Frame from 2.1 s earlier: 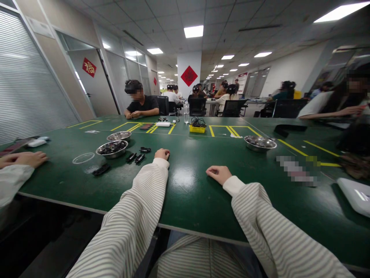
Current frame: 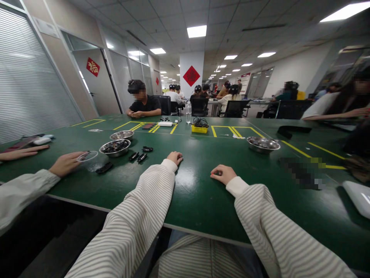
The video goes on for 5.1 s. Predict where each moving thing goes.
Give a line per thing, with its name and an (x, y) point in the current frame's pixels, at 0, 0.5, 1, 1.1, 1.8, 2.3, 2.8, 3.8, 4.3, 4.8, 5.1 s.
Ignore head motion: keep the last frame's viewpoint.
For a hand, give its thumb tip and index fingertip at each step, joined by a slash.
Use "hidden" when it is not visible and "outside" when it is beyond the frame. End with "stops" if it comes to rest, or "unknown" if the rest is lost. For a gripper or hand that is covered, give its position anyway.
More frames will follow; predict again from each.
small black and red switch body: (191, 165) (207, 174) (208, 174) (208, 174) (207, 174) (207, 174) (191, 166) (166, 154) (166, 154) (188, 164) (205, 172)
left hand: (182, 159)/(182, 157) (207, 176)/(208, 173) (207, 177)/(209, 173) (207, 177)/(209, 173) (208, 178)/(208, 174) (207, 176)/(210, 173) (171, 154)/(171, 153) (194, 163)/(194, 162) (184, 158)/(186, 153) (183, 161)/(184, 158) (203, 175)/(205, 170)

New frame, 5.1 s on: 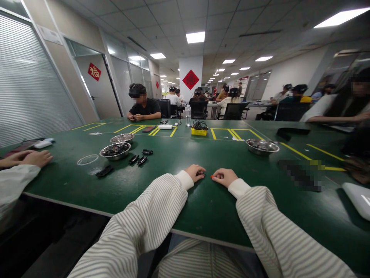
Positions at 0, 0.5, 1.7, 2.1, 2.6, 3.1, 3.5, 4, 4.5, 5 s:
small orange plastic cap: (212, 177) (212, 178) hidden hidden (171, 154) (171, 154) (171, 154) (212, 177) (210, 176) (210, 174)
small black and red switch body: (204, 175) (207, 177) hidden hidden hidden (166, 154) (166, 154) (184, 164) (207, 176) (208, 174)
left hand: (203, 177)/(205, 172) (206, 180)/(208, 176) (204, 172)/(206, 171) (169, 153)/(170, 151) (168, 154)/(168, 150) (186, 160)/(186, 159) (206, 176)/(212, 174) (173, 158)/(175, 158) (205, 180)/(207, 175) (208, 177)/(208, 174)

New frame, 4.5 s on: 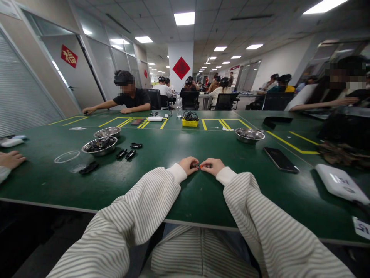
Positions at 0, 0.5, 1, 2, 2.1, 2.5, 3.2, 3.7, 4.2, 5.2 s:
small orange plastic cap: (202, 166) (201, 164) (200, 164) (164, 145) (164, 145) (164, 145) (164, 145) (201, 167) (201, 167) (203, 163)
small black and red switch body: (197, 166) (198, 164) (197, 163) hidden hidden hidden (159, 145) (176, 154) (199, 166) (199, 164)
left hand: (196, 170)/(198, 165) (199, 167)/(198, 164) (199, 167)/(200, 163) (160, 145)/(160, 140) (160, 145)/(159, 141) (168, 147)/(167, 147) (180, 153)/(181, 146) (168, 150)/(169, 150) (199, 168)/(198, 165) (199, 167)/(199, 165)

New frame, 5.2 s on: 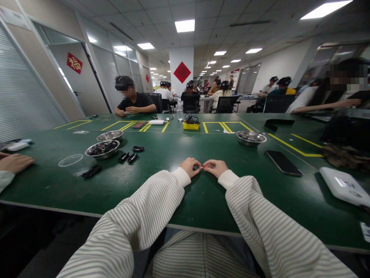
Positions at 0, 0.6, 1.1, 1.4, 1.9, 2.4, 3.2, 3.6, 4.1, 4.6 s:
small orange plastic cap: (205, 166) (203, 167) (203, 168) (193, 163) (177, 156) (163, 149) (163, 149) (181, 158) (206, 170) (207, 168)
small black and red switch body: (201, 168) (200, 167) (200, 168) hidden hidden hidden (156, 150) (169, 154) (187, 161) (194, 166)
left hand: (200, 170)/(201, 168) (200, 170)/(200, 167) (200, 170)/(202, 166) (168, 152)/(168, 150) (162, 149)/(163, 146) (162, 150)/(161, 145) (206, 172)/(208, 169) (160, 152)/(161, 149) (188, 163)/(190, 160) (197, 168)/(195, 166)

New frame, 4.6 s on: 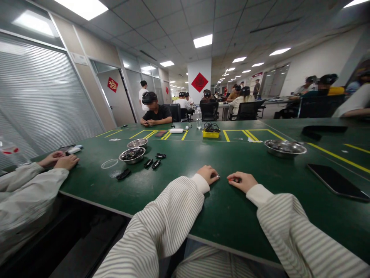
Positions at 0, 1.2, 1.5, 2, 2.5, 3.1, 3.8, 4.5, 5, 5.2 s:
small black and red switch body: (217, 176) (224, 179) (223, 178) hidden hidden hidden hidden (178, 157) (197, 166) (206, 170)
left hand: (219, 179)/(217, 176) (224, 181)/(223, 178) (224, 181)/(223, 178) (225, 182)/(229, 177) (224, 182)/(226, 180) (183, 158)/(184, 157) (184, 157)/(185, 156) (228, 177)/(225, 174) (189, 161)/(190, 160) (206, 171)/(208, 168)
right hand: (230, 182)/(228, 180) (228, 181)/(227, 178) (229, 180)/(226, 178) (228, 181)/(228, 179) (228, 181)/(226, 181) (228, 181)/(224, 180) (228, 181)/(225, 182) (234, 173)/(231, 172) (233, 186)/(229, 181) (232, 185)/(229, 181)

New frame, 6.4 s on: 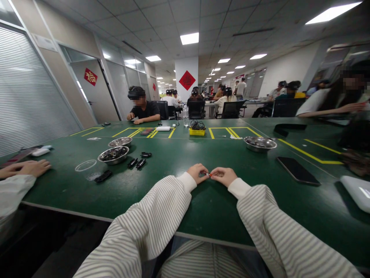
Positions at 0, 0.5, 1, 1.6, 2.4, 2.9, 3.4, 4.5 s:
small black and red switch body: (207, 175) (207, 176) hidden hidden (168, 156) (181, 162) (196, 169) (207, 175)
left hand: (208, 177)/(207, 175) (208, 180)/(210, 176) (175, 155)/(176, 155) (170, 155)/(169, 152) (206, 176)/(206, 174) (175, 158)/(175, 152) (197, 172)/(199, 171) (208, 177)/(210, 175)

